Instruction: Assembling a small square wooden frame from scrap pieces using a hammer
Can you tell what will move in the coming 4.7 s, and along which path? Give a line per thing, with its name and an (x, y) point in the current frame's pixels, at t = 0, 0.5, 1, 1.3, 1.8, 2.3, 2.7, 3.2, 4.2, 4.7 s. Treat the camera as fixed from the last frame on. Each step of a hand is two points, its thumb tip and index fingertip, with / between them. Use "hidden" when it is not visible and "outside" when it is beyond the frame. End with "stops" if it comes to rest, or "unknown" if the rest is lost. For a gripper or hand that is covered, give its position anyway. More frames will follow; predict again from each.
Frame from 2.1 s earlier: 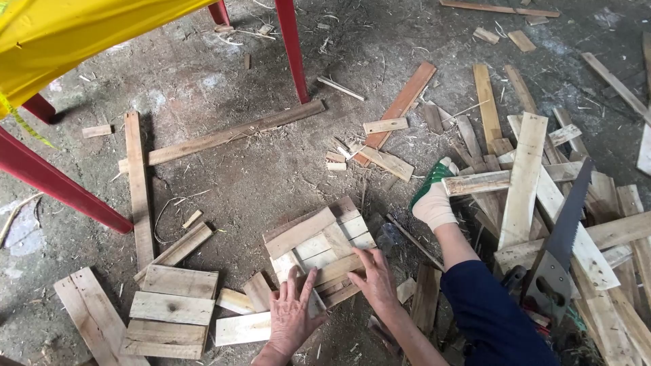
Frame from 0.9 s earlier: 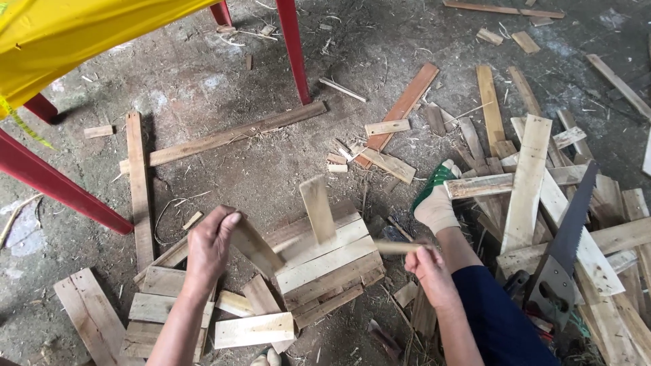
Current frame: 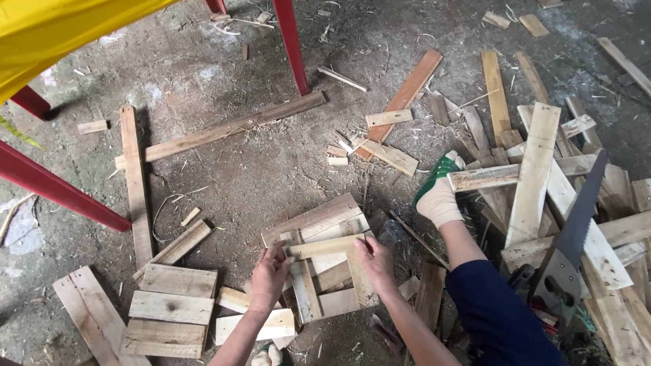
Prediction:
U-shaped wooden frame: (332, 285) (332, 285) (331, 285) (333, 281) (328, 275) (311, 267) (281, 272) (316, 253) (326, 258) (326, 258)
narrow tan wooden slat: (325, 246) (325, 245) (324, 246) (329, 246) (320, 234) (301, 227) (277, 234) (323, 221) (323, 260) (281, 335)
wide pale short plank: (258, 326) (258, 326) (258, 326) (258, 326) (258, 326) (258, 326) (258, 326) (261, 323) (242, 318) (235, 333)
left hand: (293, 261)/(288, 241) (292, 261)/(289, 240) (295, 260)/(282, 239) (296, 259)/(293, 251) (285, 246)/(288, 246) (266, 243)/(268, 240) (239, 243)/(243, 237) (258, 325)/(253, 300) (255, 343)/(235, 328) (193, 349)/(180, 356)
right hand: (357, 243)/(365, 238) (355, 242)/(359, 232) (358, 245)/(363, 240) (357, 241)/(363, 235) (352, 229)/(357, 223) (343, 228)/(343, 225) (320, 230)/(319, 228) (358, 226)/(355, 224) (362, 256)/(359, 258) (315, 335)/(314, 332)

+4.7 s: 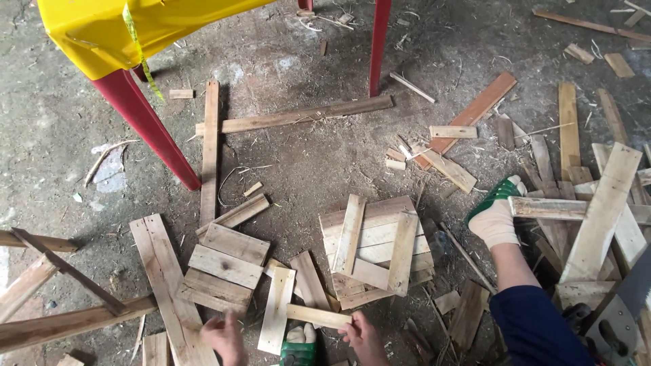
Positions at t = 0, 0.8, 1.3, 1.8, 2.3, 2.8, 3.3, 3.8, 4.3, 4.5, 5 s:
U-shaped wooden frame: (374, 254) (374, 251) (406, 249) (462, 254) (375, 253) (371, 250) (370, 249) (374, 246) (379, 253) (383, 252) (386, 251)
narrow tan wooden slat: (319, 317) (331, 332) stops
square four-slat wooden panel: (224, 269) (239, 247) (295, 245) (377, 247) (381, 239) (381, 239) (381, 239) (381, 239) (381, 239) (388, 246) (388, 245)
left hand: (234, 312)/(221, 316) (215, 279)/(216, 284) (259, 266)/(265, 259) (346, 252)/(341, 256) (344, 260)/(314, 250) (344, 260)/(324, 236) (349, 261)/(329, 235) (345, 257)/(326, 237) (342, 266)/(337, 247) (345, 268)/(338, 245) (341, 271)/(338, 252)
right hand: (347, 326)/(346, 324) (391, 266)/(416, 243) (430, 265)/(430, 256) (499, 270)/(491, 267) (403, 246)/(405, 245) (400, 243)/(408, 229) (404, 240)/(408, 222) (416, 246)/(411, 245) (411, 255)/(415, 239) (417, 260)/(421, 247) (420, 261)/(421, 250)

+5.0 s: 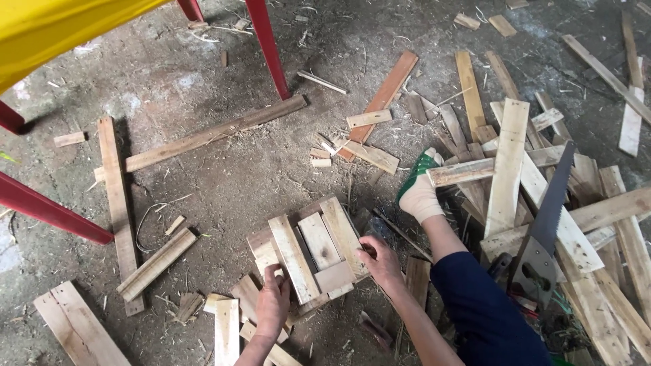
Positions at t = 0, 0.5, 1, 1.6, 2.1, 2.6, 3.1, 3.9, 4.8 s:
U-shaped wooden frame: (321, 254) (320, 255) (320, 256) (318, 266) (318, 266) (269, 261) (185, 277) (313, 265) (322, 277)
square four-slat wooden panel: (316, 250) (318, 250) (317, 252) (318, 256) (317, 272) (317, 272) (315, 277) (320, 267) (320, 267)
left hand: (287, 284)/(278, 266) (287, 284)/(280, 270) (286, 285)/(282, 273) (284, 284)/(278, 287) (272, 280)/(267, 275) (237, 283)/(238, 278) (167, 304)/(170, 309) (279, 274)/(282, 277) (298, 295)/(286, 263)
right hand: (358, 254)/(359, 243) (386, 239)/(374, 233) (374, 252)/(365, 240) (370, 249)/(363, 241) (366, 269)/(366, 256) (356, 260)/(349, 242) (335, 274)/(348, 240) (362, 284)/(361, 264) (367, 297)/(369, 278)

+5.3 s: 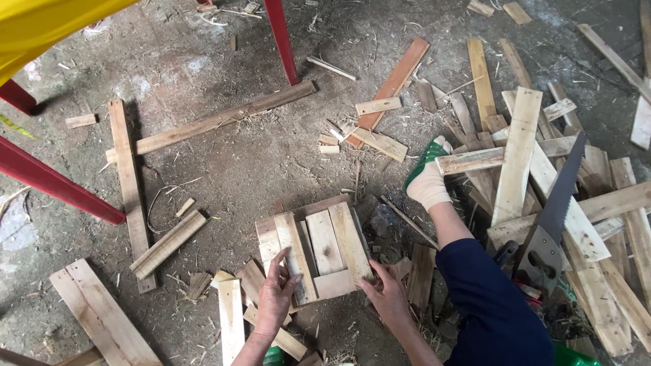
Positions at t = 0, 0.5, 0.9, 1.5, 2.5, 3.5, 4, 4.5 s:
narrow tan wooden slat: (285, 341) (285, 341) (285, 341) (285, 341) (285, 341) (285, 341) (266, 339) (266, 333)
wide pale short plank: (231, 320) (231, 320) (231, 320) (231, 320) (231, 320) (231, 320) (206, 343) (206, 348)
left hand: (299, 279)/(285, 248) (301, 281)/(289, 248) (280, 275)/(274, 261) (277, 278)/(271, 263) (282, 278)/(287, 276) (261, 312)/(225, 300) (250, 301)/(230, 300) (255, 299)/(238, 296)
right hand: (361, 284)/(371, 263) (363, 284)/(371, 261) (362, 280)/(370, 257) (371, 256)/(368, 250) (352, 276)/(366, 248) (353, 269)/(366, 240) (289, 336)/(294, 310) (276, 346)/(292, 305)

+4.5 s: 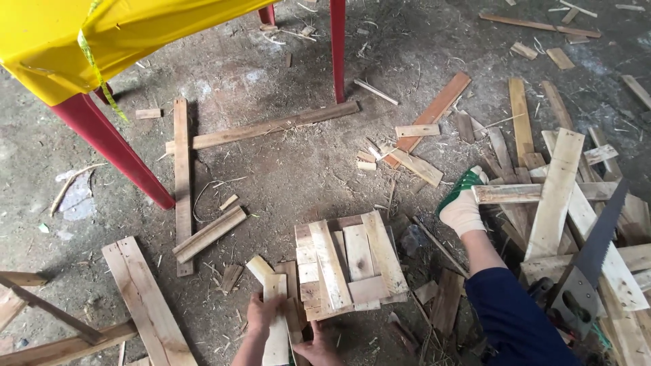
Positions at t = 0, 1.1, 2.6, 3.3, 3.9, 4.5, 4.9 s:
narrow tan wooden slat: (295, 330) (311, 330) hidden (334, 346) (340, 345) stops
wide pale short plank: (276, 319) (240, 288) (291, 295) (267, 278) (264, 277) (275, 266) (270, 285)
brown short plank: (290, 283) (290, 283) (322, 323) (357, 347) (357, 350) (353, 343) (348, 250)
left hand: (282, 297)/(265, 292) (238, 274)/(223, 264) (288, 340)/(264, 293) (246, 287)/(248, 277) (248, 282)/(250, 276) (254, 277)/(258, 268) (252, 294)/(252, 287)
right hand: (295, 348)/(314, 310) (320, 347)/(313, 341) (326, 334)/(320, 341) (360, 349)/(369, 359) (361, 336)/(368, 350) (356, 334)/(349, 330) (356, 273)/(354, 236)

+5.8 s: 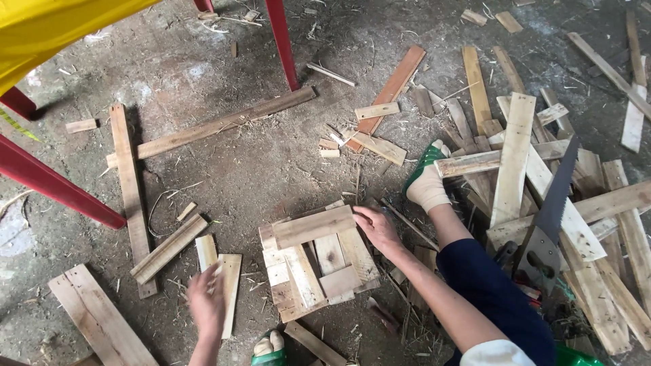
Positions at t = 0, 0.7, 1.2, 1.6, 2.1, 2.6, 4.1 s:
U-shaped wooden frame: (330, 268) (330, 268) (330, 268) (330, 268) (330, 268) (335, 250) (322, 243)
brown short plank: (313, 227) (310, 226) (310, 227) (310, 225) (311, 225) (317, 206) (315, 311)
left hand: (221, 275)/(217, 264) (275, 240)/(271, 232) (279, 239)/(272, 224) (279, 239)/(271, 225) (280, 238)/(272, 224) (281, 221)/(275, 202) (301, 277)/(287, 256)
right hand: (355, 218)/(354, 208) (347, 213)/(346, 207) (338, 247)/(351, 210) (339, 244)/(350, 210) (338, 242)/(349, 210) (361, 210)/(364, 193) (332, 321)/(330, 291)

